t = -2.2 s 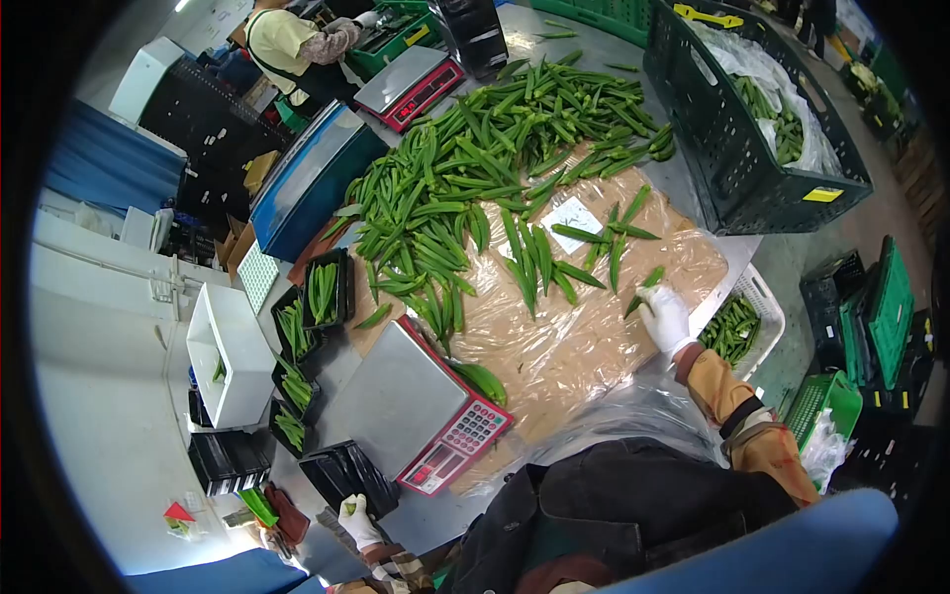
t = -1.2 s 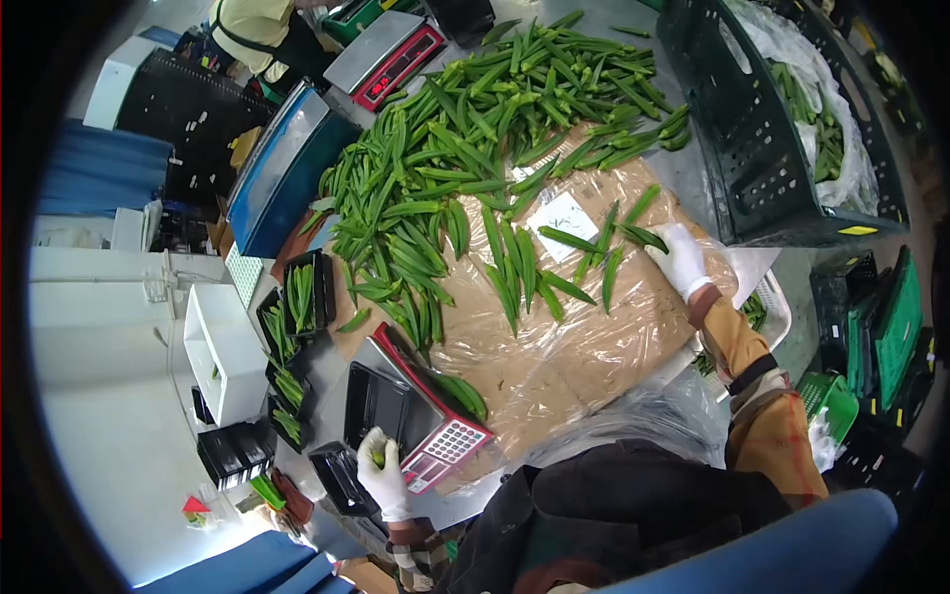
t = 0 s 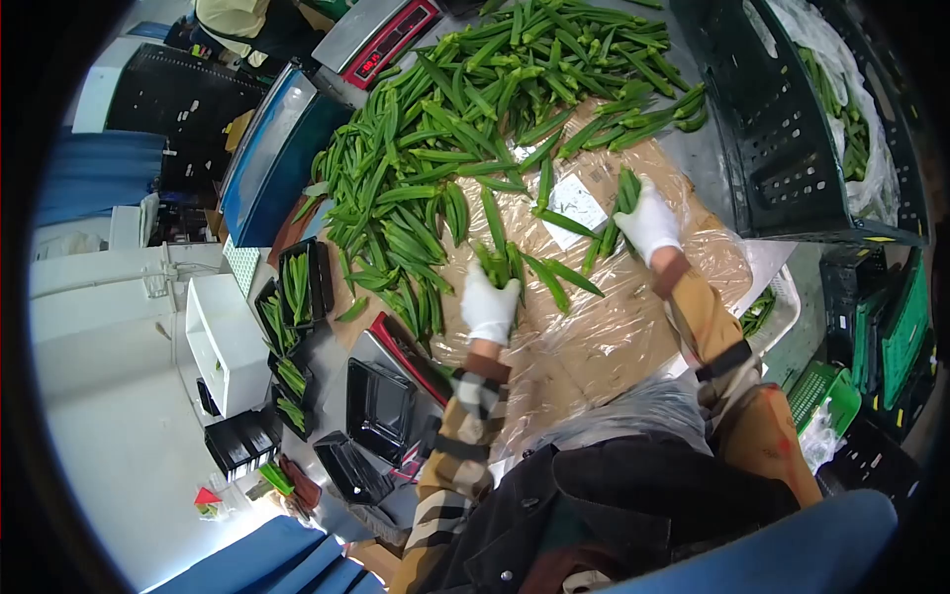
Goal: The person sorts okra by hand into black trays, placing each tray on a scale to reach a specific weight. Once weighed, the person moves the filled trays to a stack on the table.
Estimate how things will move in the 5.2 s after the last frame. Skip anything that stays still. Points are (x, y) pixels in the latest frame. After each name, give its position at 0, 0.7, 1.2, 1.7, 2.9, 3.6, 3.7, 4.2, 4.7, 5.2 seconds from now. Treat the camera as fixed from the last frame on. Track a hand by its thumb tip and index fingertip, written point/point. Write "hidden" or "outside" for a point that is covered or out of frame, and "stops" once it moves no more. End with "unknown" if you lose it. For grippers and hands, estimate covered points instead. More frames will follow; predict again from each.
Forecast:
bunch of okra: (500, 263) (540, 341) (393, 418) (365, 423) stops
left hand: (513, 281)/(482, 263) (539, 357)/(518, 315) (378, 429)/(377, 401) (315, 448)/(316, 431) (358, 402)/(343, 400) (383, 428)/(360, 422) (373, 456)/(344, 448) (390, 455)/(381, 447) (378, 481)/(371, 469) (353, 513)/(346, 506)
right hand: (619, 216)/(644, 185) (540, 344)/(532, 326) (391, 423)/(384, 415) (488, 333)/(479, 320) (555, 334)/(546, 317) (558, 339)/(557, 322) (557, 341)/(557, 321) (557, 341)/(559, 323) (559, 343)/(558, 325) (555, 340)/(542, 315)

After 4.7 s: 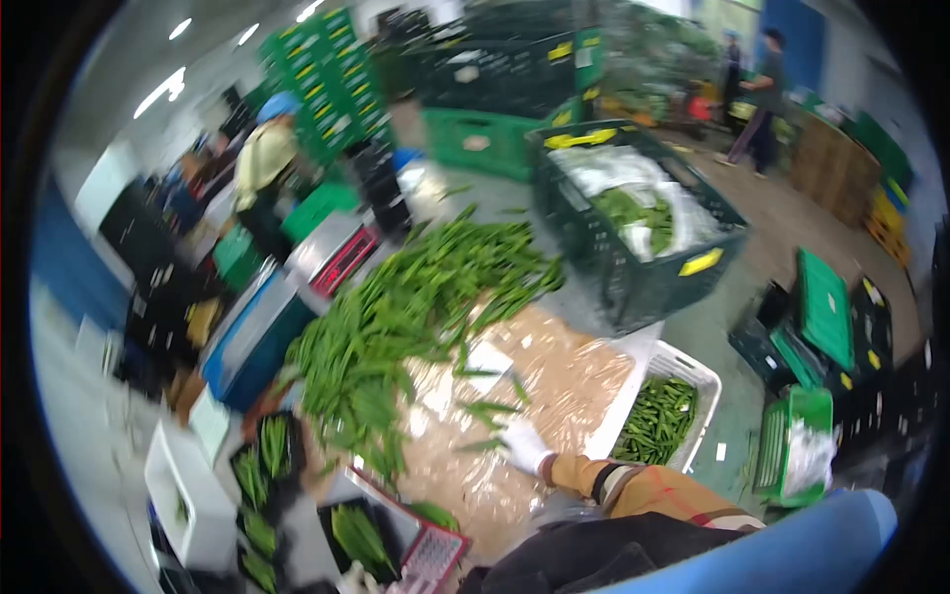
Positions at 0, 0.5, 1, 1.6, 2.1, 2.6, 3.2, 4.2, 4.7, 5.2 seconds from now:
black plastic tray: (359, 541) (359, 541) (347, 534) (268, 446) stops
black plastic tray: outside outside outside outside outside outside (347, 554) stops
bunch of okra: (359, 538) (359, 538) (354, 527) (266, 443) stops
bunch of okra: hidden hidden hidden hidden hidden hidden hidden (398, 388) (431, 414) (393, 466)
left hand: (368, 576)/(359, 566) outside (371, 569)/(358, 562) (267, 471)/(266, 475) outside outside (397, 460)/(376, 450) (386, 398)/(356, 407) (416, 416)/(412, 408) (389, 477)/(373, 462)
right hand: (499, 450)/(495, 438) (496, 451)/(480, 430) (495, 450)/(481, 435) (493, 448)/(480, 434) (481, 455)/(467, 430) (507, 441)/(508, 428) (487, 411)/(484, 396) (424, 362)/(424, 338) (438, 406)/(434, 403) (395, 476)/(385, 461)

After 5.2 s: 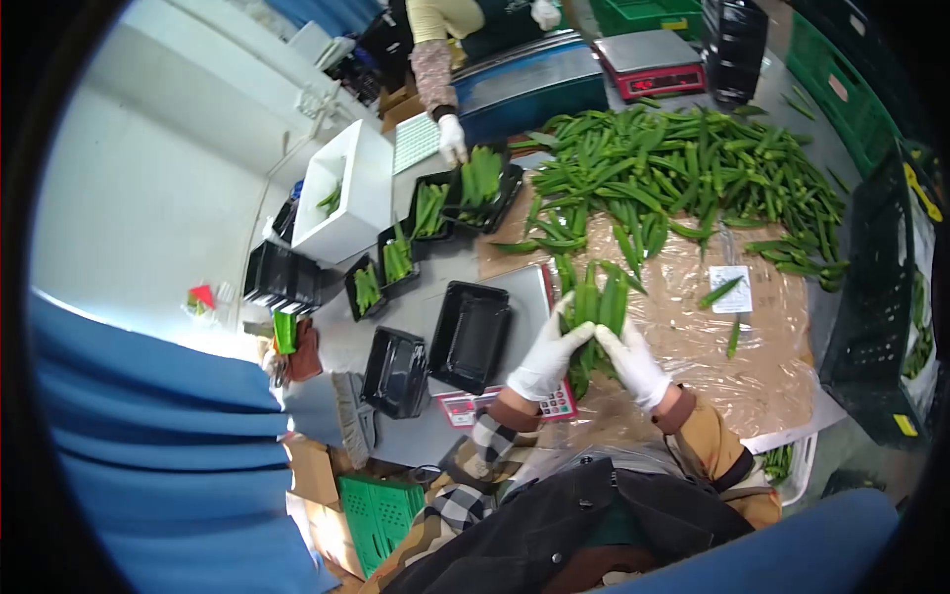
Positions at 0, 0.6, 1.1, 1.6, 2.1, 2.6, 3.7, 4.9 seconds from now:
black plastic tray: (471, 336) (471, 336) (471, 336) (495, 340) (493, 341) (493, 341) (474, 295) (479, 187)
bunch of okra: (594, 307) (460, 336) (460, 336) (493, 342) (489, 345) (489, 345) (473, 300) (475, 184)
okra pod: hidden (607, 373) (603, 371) (553, 326) (491, 330) (491, 330) (468, 280) hidden
left hand: (592, 325)/(586, 294) (410, 347)/(404, 332) (411, 382)/(405, 374) (484, 384)/(448, 369) (390, 403)/(367, 397) (414, 391)/(399, 382) (447, 334)/(448, 323) (398, 396)/(397, 393)
right hand: (598, 328)/(598, 302) (621, 355)/(628, 326) (615, 388)/(619, 351) (545, 364)/(549, 344) (649, 382)/(647, 377) (662, 373)/(663, 374) (568, 346)/(568, 338) (718, 302)/(721, 289)

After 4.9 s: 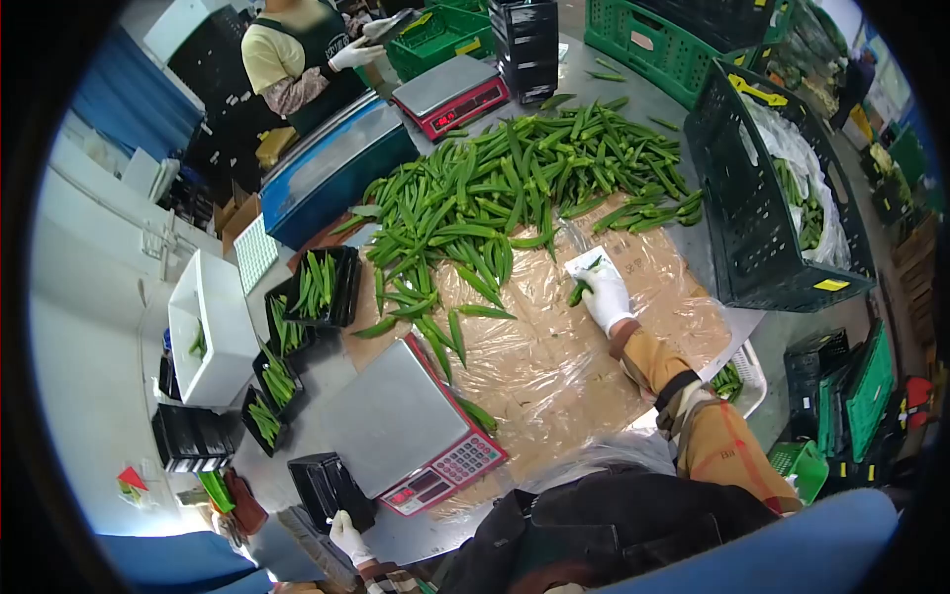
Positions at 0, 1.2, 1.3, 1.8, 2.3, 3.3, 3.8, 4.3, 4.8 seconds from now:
black plastic tray: (331, 492) hidden hidden (379, 439) stops
bunch of okra: hidden hidden hidden (541, 239) (585, 333) (559, 360) (551, 347) (528, 343) (555, 369)
left hand: (342, 511)/(340, 508) (481, 148)/(465, 116) (496, 159)/(481, 127) (531, 276)/(546, 237) (578, 401)/(587, 354) (550, 415)/(540, 397) (559, 369)/(527, 340) (533, 368)/(517, 353) (562, 382)/(557, 367)
right hand: (585, 292)/(583, 279) (530, 130)/(526, 114) (531, 131)/(525, 116) (586, 263)/(557, 245) (639, 373)/(616, 363) (677, 363)/(670, 351) (636, 342)/(628, 309) (647, 324)/(647, 289) (575, 362)/(568, 357)

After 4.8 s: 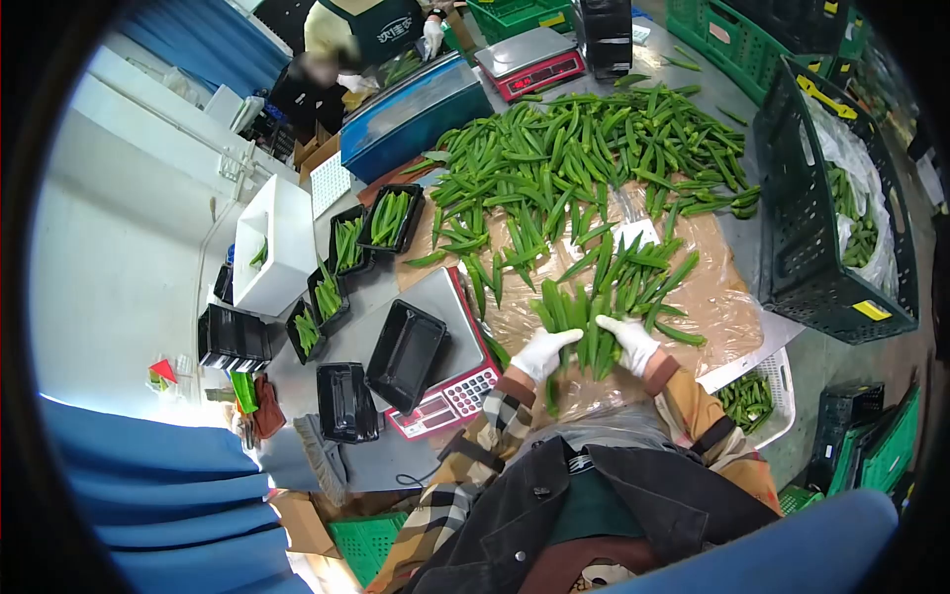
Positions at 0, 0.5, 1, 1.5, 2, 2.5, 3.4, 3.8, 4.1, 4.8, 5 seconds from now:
black plastic tray: (407, 355) (407, 355) (407, 355) (407, 355) (403, 336) (406, 326) (400, 322) (407, 310) (383, 231) (389, 221) (389, 221)
bunch of okra: (579, 324) (441, 334) (404, 357) (404, 357) (404, 335) (408, 327) (402, 318) (407, 309) (381, 228) (385, 220) (385, 220)
left hand: (580, 335)/(580, 321) (437, 363)/(428, 325) (344, 401)/(341, 387) (355, 411)/(352, 402) (391, 379)/(395, 372) (392, 366)/(393, 361) (393, 346)/(383, 336) (391, 352)/(396, 344) (377, 265)/(379, 262) (356, 400)/(352, 394) (358, 413)/(359, 414)
right hand: (597, 319)/(593, 315) (445, 335)/(443, 324) (551, 357)/(548, 358) (558, 394)/(570, 379) (549, 395)/(566, 383) (547, 390)/(565, 384) (547, 389)/(566, 385) (547, 385)/(566, 383) (549, 383)/(568, 381) (574, 378)/(581, 372) (627, 350)/(634, 332)

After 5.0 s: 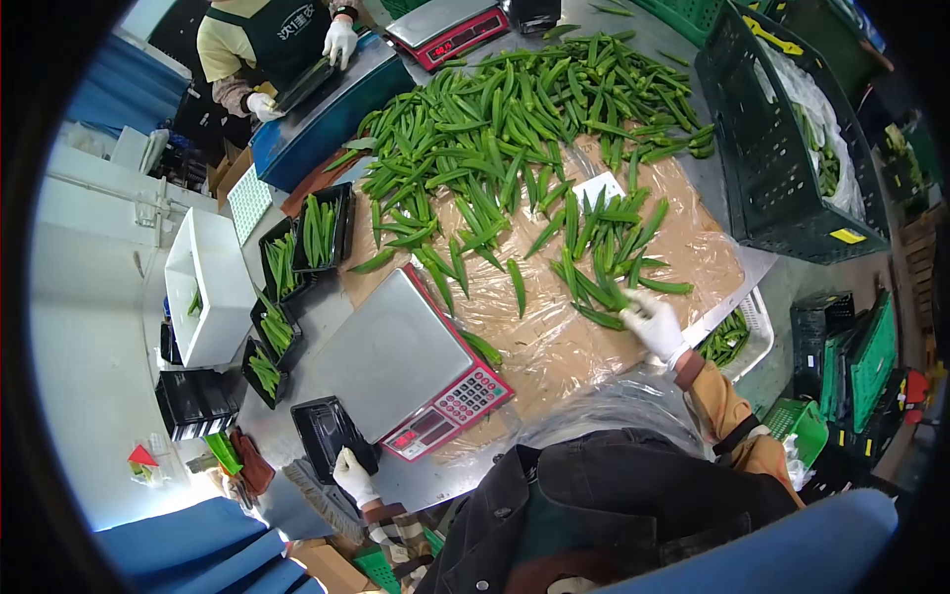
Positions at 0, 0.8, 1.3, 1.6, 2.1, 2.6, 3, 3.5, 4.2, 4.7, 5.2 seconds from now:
black plastic tray: (332, 437) (370, 375) stops
bunch of okra: (604, 249) (604, 249) (600, 239) (596, 240) (604, 236) (609, 232) (609, 244) (486, 327) (364, 372) stops
left hand: (347, 449)/(349, 449) (491, 364)/(488, 341) (570, 285)/(578, 272) (545, 314)/(548, 305) (600, 310)/(607, 301) (588, 240)/(569, 204) (589, 270)/(587, 255) (484, 352)/(466, 316) (297, 437)/(301, 423) (343, 427)/(327, 421) (396, 359)/(369, 351)
right hand: (623, 316)/(624, 295) (644, 285)/(650, 271) (607, 277)/(615, 257) (597, 266)/(599, 259) (635, 267)/(628, 249) (646, 253)/(646, 223) (640, 231)/(635, 219) (491, 338)/(480, 326) (566, 322)/(561, 317) stops

